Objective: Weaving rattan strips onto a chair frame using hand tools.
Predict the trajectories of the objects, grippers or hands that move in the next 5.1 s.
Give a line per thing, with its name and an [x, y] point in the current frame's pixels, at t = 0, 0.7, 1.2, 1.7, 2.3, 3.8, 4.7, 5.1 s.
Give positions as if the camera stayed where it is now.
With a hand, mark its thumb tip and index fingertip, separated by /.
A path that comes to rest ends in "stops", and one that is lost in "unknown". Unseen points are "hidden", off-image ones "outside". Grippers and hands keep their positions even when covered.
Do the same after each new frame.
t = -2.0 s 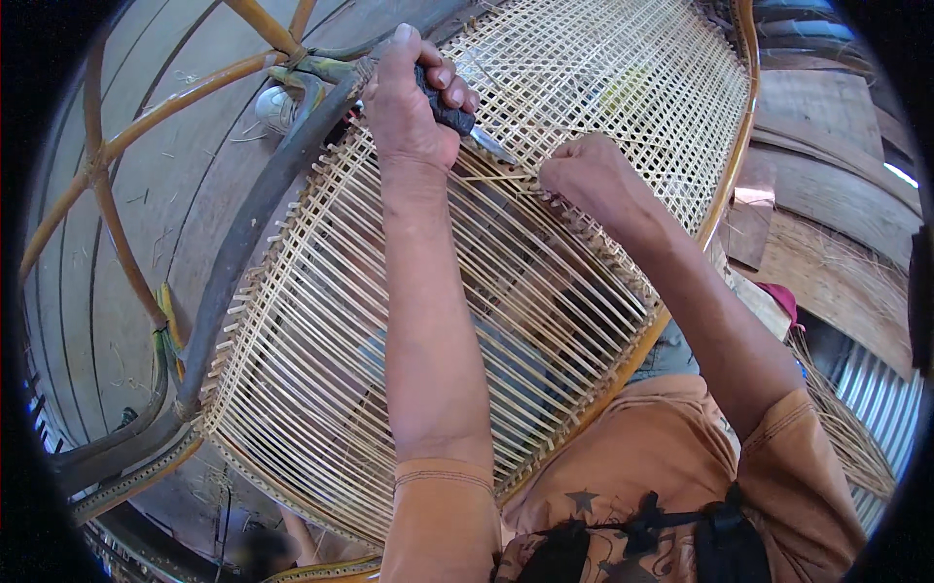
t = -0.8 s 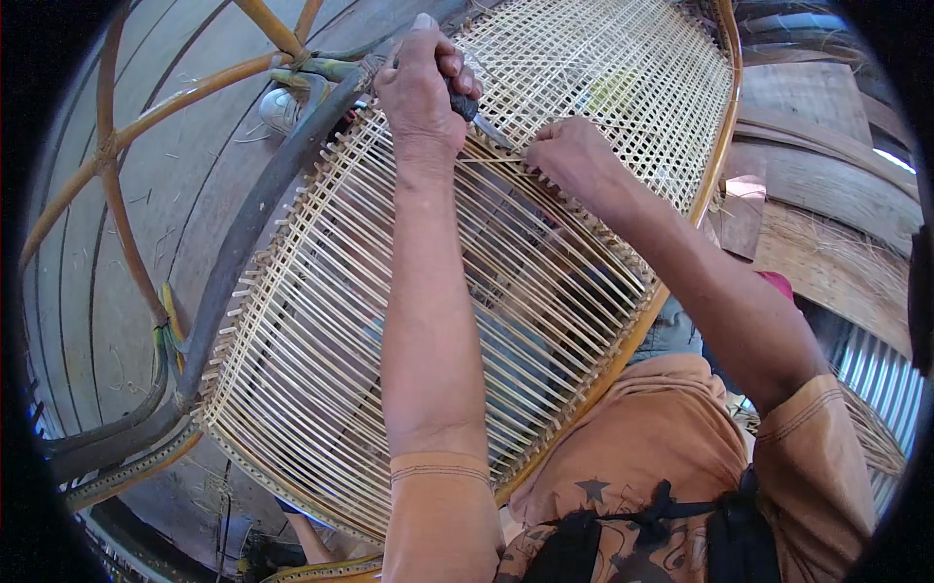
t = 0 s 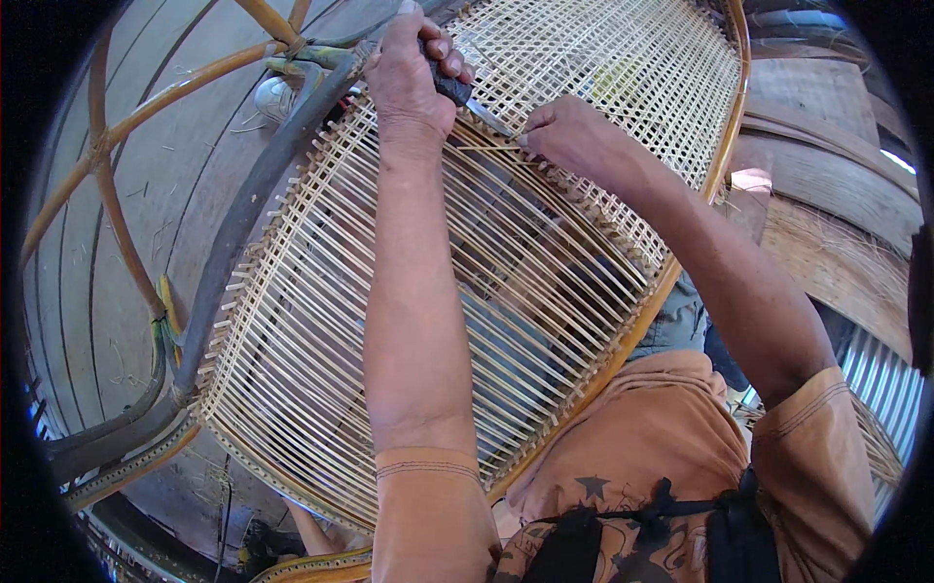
knife with black wrapped handle: [463, 96] [464, 96] [463, 97] [330, 124] [437, 291] [480, 190] [458, 210] [487, 218]
thin rattan strip: [496, 149] [494, 146] [494, 147] [498, 147] [507, 147] [635, 143] hidden hidden
left hand: [411, 6]/[429, 34] [410, 6]/[430, 34] [406, 9]/[424, 38] [190, 54]/[251, 72] [317, 218]/[389, 231] [507, 162]/[498, 160] [476, 126]/[461, 114] [497, 125]/[483, 118]
right hand: [523, 140]/[540, 147] [528, 136]/[544, 146] [528, 134]/[539, 143] [528, 128]/[542, 140] [532, 144]/[529, 136] [561, 127]/[556, 121] [688, 337]/[692, 322] [717, 365]/[709, 351]

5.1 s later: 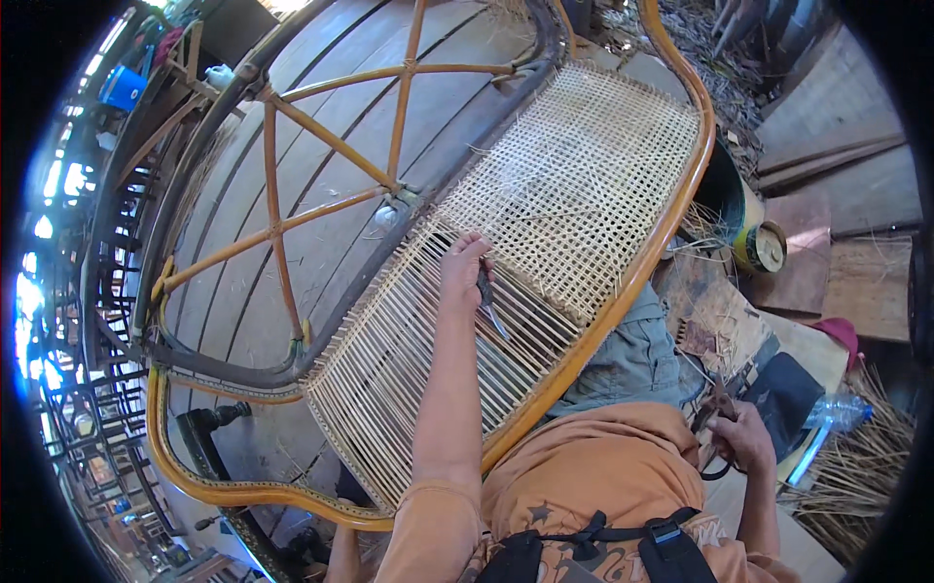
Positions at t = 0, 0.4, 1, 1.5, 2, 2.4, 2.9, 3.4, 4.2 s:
knife with black wrapped handle: [486, 296] [496, 292] [497, 289] [490, 293] [481, 294] [470, 293] [438, 285] [431, 258] [443, 241]
small thin metal tool: hidden [624, 282] [498, 234] [507, 229] [511, 234] [548, 225] hidden hidden hidden
left hand: [485, 239]/[480, 235] [486, 236]/[484, 235] [485, 233]/[487, 231] [486, 234]/[489, 233] [493, 240]/[496, 243] [471, 234]/[473, 238] [397, 235]/[408, 246] [371, 235]/[391, 240] [390, 222]/[412, 226]
right hand: [713, 420]/[706, 407] [617, 307]/[633, 302] [493, 250]/[527, 243] [501, 241]/[538, 239] [507, 247]/[543, 241] [549, 242]/[582, 241] [697, 395]/[708, 387] [612, 284]/[616, 282] [514, 247]/[515, 241]

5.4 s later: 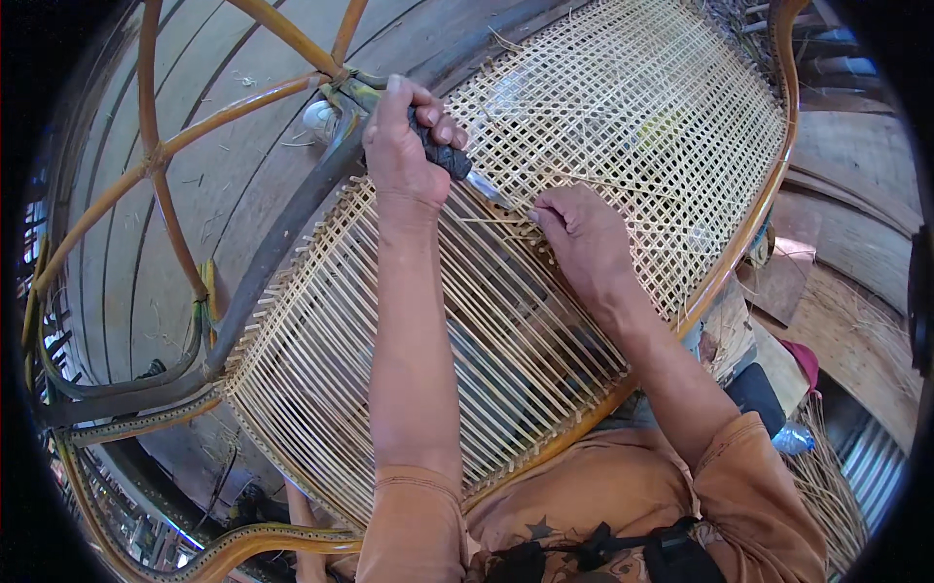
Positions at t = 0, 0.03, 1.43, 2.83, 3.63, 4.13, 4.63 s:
knife with black wrapped handle: [457, 165] [457, 168] [465, 163] [436, 204] [429, 242] [428, 230] [424, 217]
thin rattan strip: [499, 220] [498, 221] [473, 232] [484, 232] [469, 233] [480, 235] [481, 235]
left hand: [400, 76]/[424, 101] [396, 78]/[422, 103] [424, 67]/[440, 90] [359, 118]/[390, 140] [346, 172]/[381, 188] [342, 159]/[380, 176] [341, 150]/[377, 167]

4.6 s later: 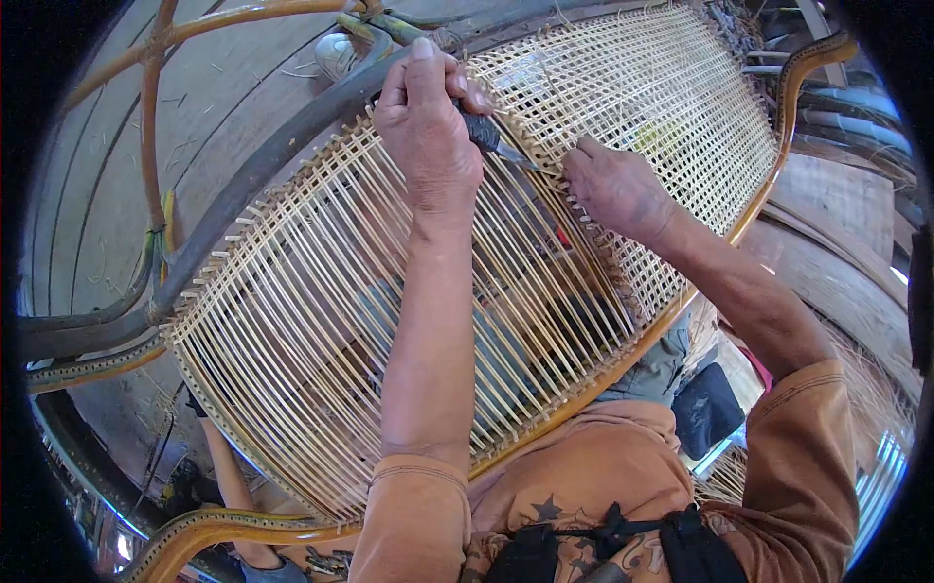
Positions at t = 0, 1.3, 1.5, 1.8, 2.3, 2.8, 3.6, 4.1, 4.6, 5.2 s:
knife with black wrapped handle: [489, 137] [529, 107] [526, 103] [531, 99] [532, 98] [524, 99] [493, 108] [424, 171] [424, 185] [404, 216]
left hand: [421, 45]/[452, 74] [527, 4]/[534, 35] [518, 1]/[526, 29] [530, 2]/[532, 27] [532, 2]/[534, 28] outside/[526, 27] outside/[483, 27] [535, 136]/[534, 133] [530, 153]/[523, 147] [507, 141]/[496, 133]
right hand: [575, 172]/[576, 166] [571, 170]/[573, 166] [572, 169]/[578, 167] [570, 164]/[575, 163] [569, 171]/[575, 164] [571, 171]/[574, 165] [568, 174]/[566, 163] [566, 172]/[561, 165] [555, 178]/[548, 167] [560, 165]/[543, 160]

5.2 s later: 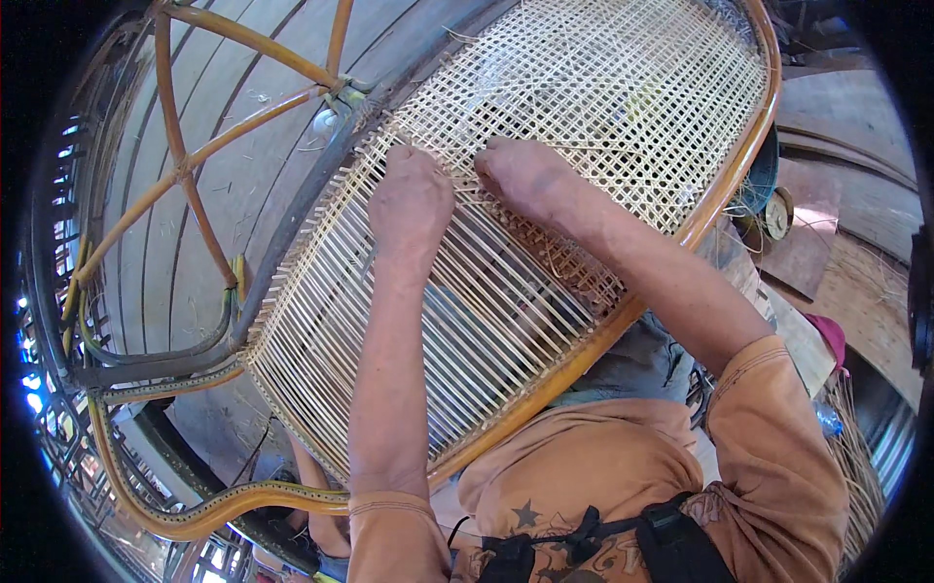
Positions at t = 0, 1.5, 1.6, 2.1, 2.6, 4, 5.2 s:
large scissors with black loop handles: hidden hidden hidden hidden hidden [677, 386] [533, 320]
thin rattan strip: [467, 189] [462, 190] [467, 195] [482, 205] [478, 190] hidden [460, 191]
left hand: [435, 177]/[428, 172] [439, 188]/[421, 183] [447, 196]/[432, 194] [462, 201]/[447, 203] [463, 195]/[448, 206] [422, 190]/[416, 189] [438, 184]/[423, 183]
right hand: [497, 177]/[487, 176] [581, 208]/[584, 204] [580, 212]/[582, 207] [577, 216]/[579, 213] [494, 173]/[508, 173] [685, 377]/[692, 366] [500, 274]/[509, 304]

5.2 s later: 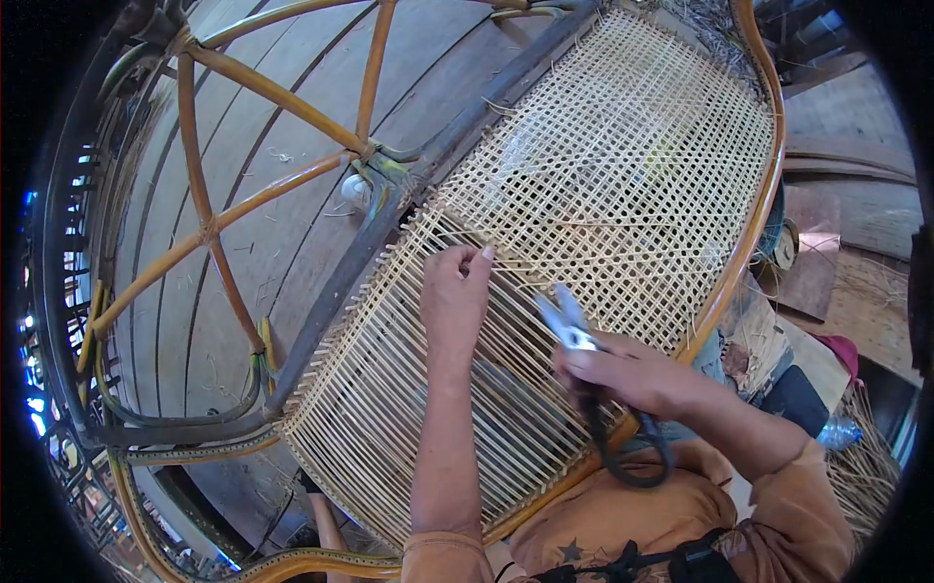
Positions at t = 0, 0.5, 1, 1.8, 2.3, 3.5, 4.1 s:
large scissors with black loop handles: [598, 391] [546, 381] [544, 378] [542, 381] [538, 373] [739, 383] hidden
thin rattan strip: [508, 265] [503, 273] [502, 274] [502, 274] [488, 266] hidden hidden
left hand: [487, 260]/[469, 258] [485, 266]/[473, 270] [484, 276]/[477, 269] [488, 277]/[487, 281] [469, 268]/[462, 258] [416, 292]/[412, 287] [511, 349]/[503, 354]
right hand: [568, 353]/[572, 377] [513, 308]/[512, 343] [508, 309]/[511, 343] [500, 312]/[510, 346] [497, 309]/[508, 343] [729, 356]/[729, 354] [735, 381]/[735, 375]

